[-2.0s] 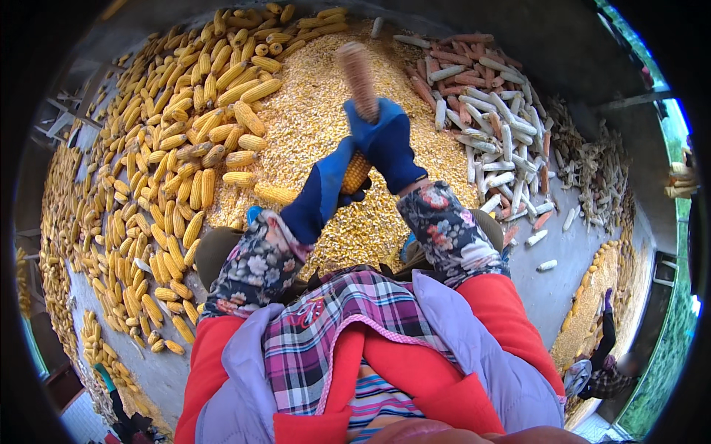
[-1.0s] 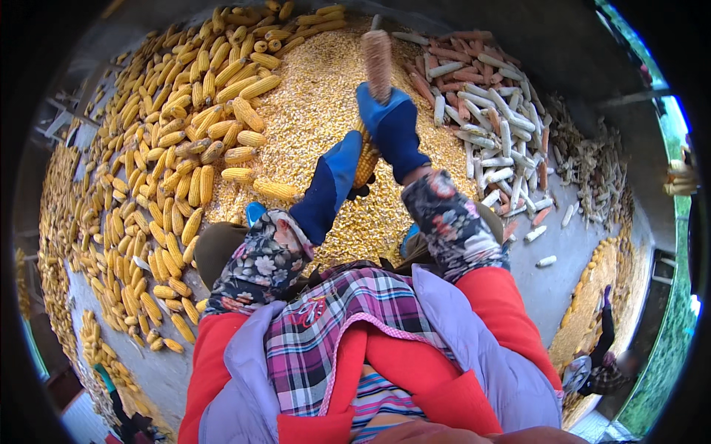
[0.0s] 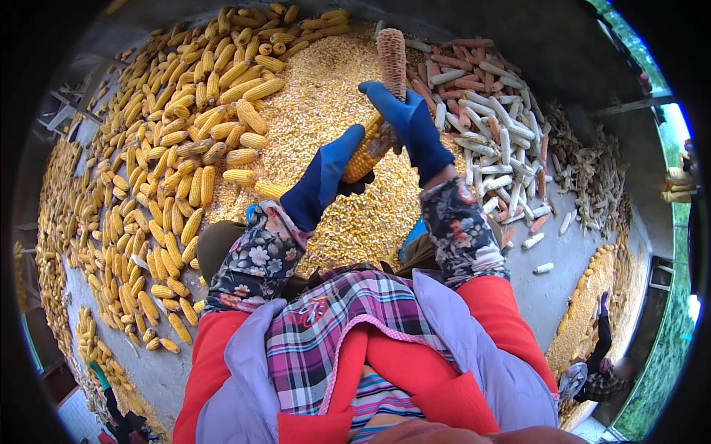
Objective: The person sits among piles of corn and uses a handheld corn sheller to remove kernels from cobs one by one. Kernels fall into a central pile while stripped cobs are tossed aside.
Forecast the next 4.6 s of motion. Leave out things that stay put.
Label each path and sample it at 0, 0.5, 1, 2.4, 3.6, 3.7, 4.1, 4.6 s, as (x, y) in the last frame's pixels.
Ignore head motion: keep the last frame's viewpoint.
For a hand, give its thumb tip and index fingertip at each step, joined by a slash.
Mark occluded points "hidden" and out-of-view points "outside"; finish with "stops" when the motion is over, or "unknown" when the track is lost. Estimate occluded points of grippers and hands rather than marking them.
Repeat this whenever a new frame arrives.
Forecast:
corn sheller with reddish cob handle: (394, 80) (390, 84) (373, 101) (371, 107) (345, 122) (343, 123) (371, 102) (351, 119)
partly shelled yellow corn ear: (369, 151) (342, 116) (321, 110) (324, 111) (306, 107) (306, 117) (333, 114) (320, 121)
left hand: (357, 128)/(374, 151) (332, 106)/(328, 81) (326, 101)/(299, 83) (329, 97)/(308, 77) (324, 101)/(304, 80) (317, 101)/(309, 82) (323, 96)/(324, 77) (313, 97)/(318, 88)
right hand: (371, 89)/(370, 102) (382, 104)/(358, 99) (345, 118)/(341, 108) (344, 126)/(339, 125) (325, 145)/(337, 112) (326, 141)/(340, 105) (348, 126)/(342, 132) (332, 144)/(335, 129)

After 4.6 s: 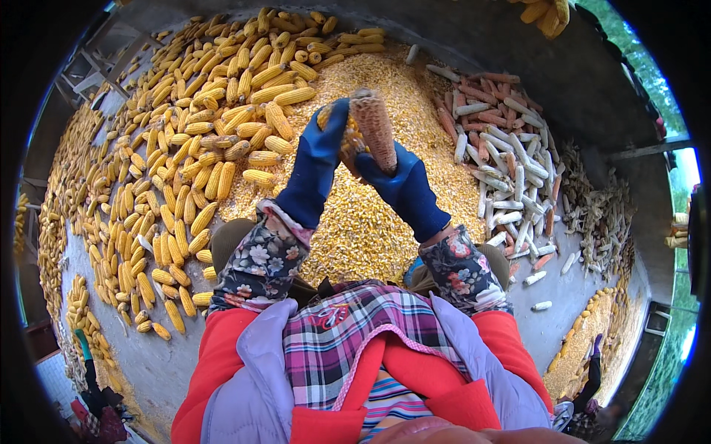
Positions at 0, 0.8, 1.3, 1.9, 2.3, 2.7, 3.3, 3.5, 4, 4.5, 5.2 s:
corn sheller with reddish cob handle: (379, 140) (375, 135) (381, 141) (366, 148) (403, 127) (399, 127) (414, 119) (411, 120) (385, 135) (387, 138) (394, 128)
partly shelled yellow corn ear: (349, 138) (346, 140) (351, 143) (351, 143) (350, 142) (352, 139) (365, 132) (363, 135) (350, 137) (351, 139) (355, 144)
left hand: (347, 113)/(351, 105) (356, 123)/(346, 101) (350, 115)/(350, 99) (370, 139)/(365, 126) (325, 100)/(344, 97) (357, 119)/(339, 92) (353, 112)/(349, 93) (341, 105)/(358, 93) (338, 104)/(354, 101) (330, 102)/(358, 101) (351, 116)/(358, 107)
right hand: (358, 161)/(362, 147) (359, 161)/(362, 159) (364, 164)/(367, 150) (362, 167)/(367, 154) (377, 150)/(366, 146) (373, 147)/(359, 160) (387, 138)/(371, 141) (381, 143)/(369, 145) (363, 157)/(365, 146) (366, 159)/(371, 149) (369, 151)/(365, 145)

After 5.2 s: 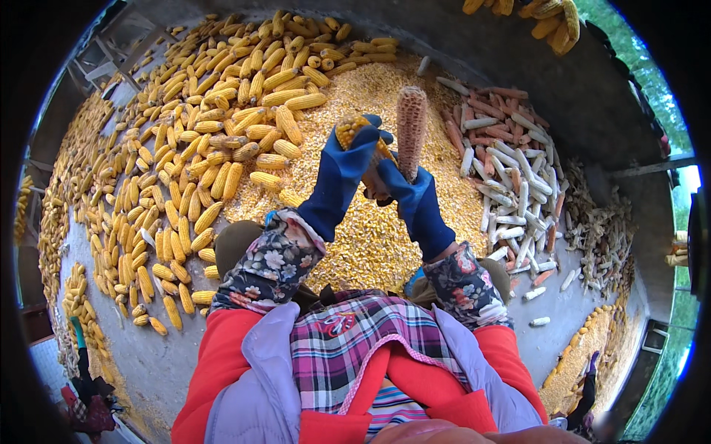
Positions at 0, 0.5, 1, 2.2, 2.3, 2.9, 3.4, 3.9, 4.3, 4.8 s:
corn sheller with reddish cob handle: (409, 142) (460, 123) (438, 128) (438, 134) (437, 134) (441, 128) (443, 135) (441, 132) (466, 127) (456, 126)
partly shelled yellow corn ear: (370, 155) (377, 154) (403, 181) (400, 185) (400, 184) (403, 194) (402, 176) (400, 175) (410, 179) (400, 169)
left hand: (369, 128)/(375, 119) (391, 151)/(394, 156) (408, 198)/(399, 191) (405, 204)/(385, 194) (406, 203)/(386, 192) (413, 204)/(412, 202) (413, 194)/(399, 186) (411, 185)/(409, 188) (393, 157)/(423, 187) (407, 169)/(387, 164)
right hand: (384, 163)/(379, 156) (426, 140)/(423, 133) (425, 128)/(399, 138) (414, 144)/(398, 142) (416, 142)/(399, 140) (425, 141)/(395, 136) (425, 136)/(402, 130) (420, 139)/(401, 134) (445, 132)/(416, 121) (429, 131)/(410, 123)

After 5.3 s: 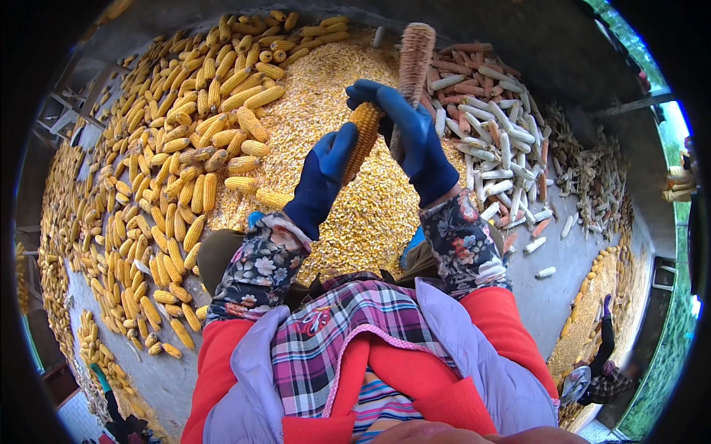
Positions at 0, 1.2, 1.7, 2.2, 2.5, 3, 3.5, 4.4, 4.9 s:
corn sheller with reddish cob handle: (410, 80) (389, 87) (418, 82) (414, 85) (409, 83) (410, 90) (401, 91) (395, 99) (407, 86)
partly shelled yellow corn ear: (359, 140) (356, 144) (362, 150) (349, 137) (350, 138) (355, 150) (360, 155) stops
left hand: (349, 127)/(363, 142) (362, 137)/(366, 148) (352, 131)/(369, 147) (326, 117)/(372, 131) (328, 120)/(367, 131) (334, 125)/(371, 136) (346, 127)/(371, 139) (341, 133)/(371, 145) (352, 135)/(374, 151)
right hand: (385, 93)/(361, 88) (361, 104)/(353, 98) (391, 90)/(367, 88) (386, 97)/(365, 92) (380, 95)/(364, 84) (370, 103)/(368, 86) (370, 101)/(365, 89) (363, 109)/(361, 93) (372, 101)/(362, 99)

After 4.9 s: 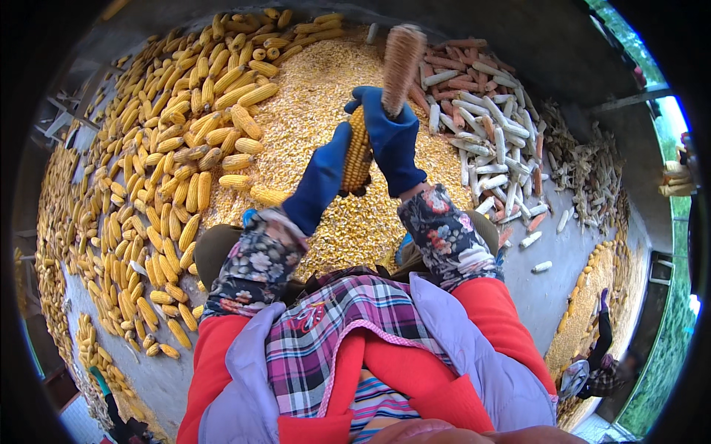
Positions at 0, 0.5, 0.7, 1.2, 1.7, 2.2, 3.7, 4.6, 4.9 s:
corn sheller with reddish cob handle: (398, 80) (414, 77) (419, 79) (416, 77) (390, 79) (400, 76) (420, 73) (388, 71) (414, 75)
partly shelled yellow corn ear: (357, 151) (362, 141) (361, 144) (355, 147) (349, 136) (354, 143) (356, 144) (358, 145) (351, 148)
left hand: (343, 129)/(365, 145) (352, 130)/(357, 145) (340, 123)/(371, 146) (339, 119)/(372, 137) (340, 126)/(352, 133) (334, 123)/(372, 124) (342, 125)/(377, 144) (366, 154)/(342, 152) (343, 127)/(371, 159)
right hand: (362, 95)/(352, 93) (380, 84)/(359, 91) (396, 79)/(365, 87) (371, 89)/(361, 88) (356, 96)/(349, 83) (370, 87)/(363, 75) (387, 82)/(369, 77) (367, 90)/(357, 92) (396, 87)/(359, 79)

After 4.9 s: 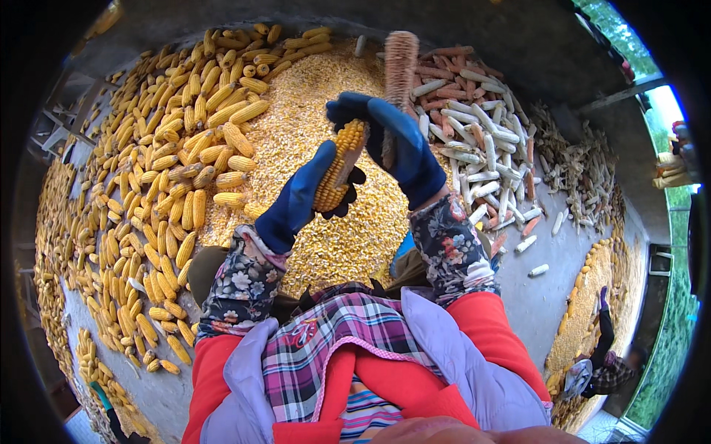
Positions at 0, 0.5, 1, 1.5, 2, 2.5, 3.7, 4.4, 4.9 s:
corn sheller with reddish cob handle: (398, 91) (316, 129) (367, 106) (400, 94) (392, 92) (351, 110) (442, 86) (455, 100) (454, 95)
partly shelled yellow corn ear: (339, 166) (340, 177) (340, 187) (339, 155) (341, 171) (344, 189) (337, 159) (371, 176) (364, 165)
left hand: (330, 147)/(359, 176) (368, 203)/(344, 196) (333, 148)/(360, 178) (350, 160)/(329, 159) (331, 144)/(357, 166) (339, 151)/(361, 167) (334, 168)/(336, 151) (369, 158)/(374, 152) (362, 134)/(371, 142)
right hand: (381, 104)/(344, 97) (323, 148)/(325, 145) (339, 127)/(330, 122) (376, 102)/(353, 96) (364, 110)/(346, 119) (338, 126)/(333, 115) (416, 91)/(381, 78) (421, 101)/(385, 88) (424, 99)/(384, 83)

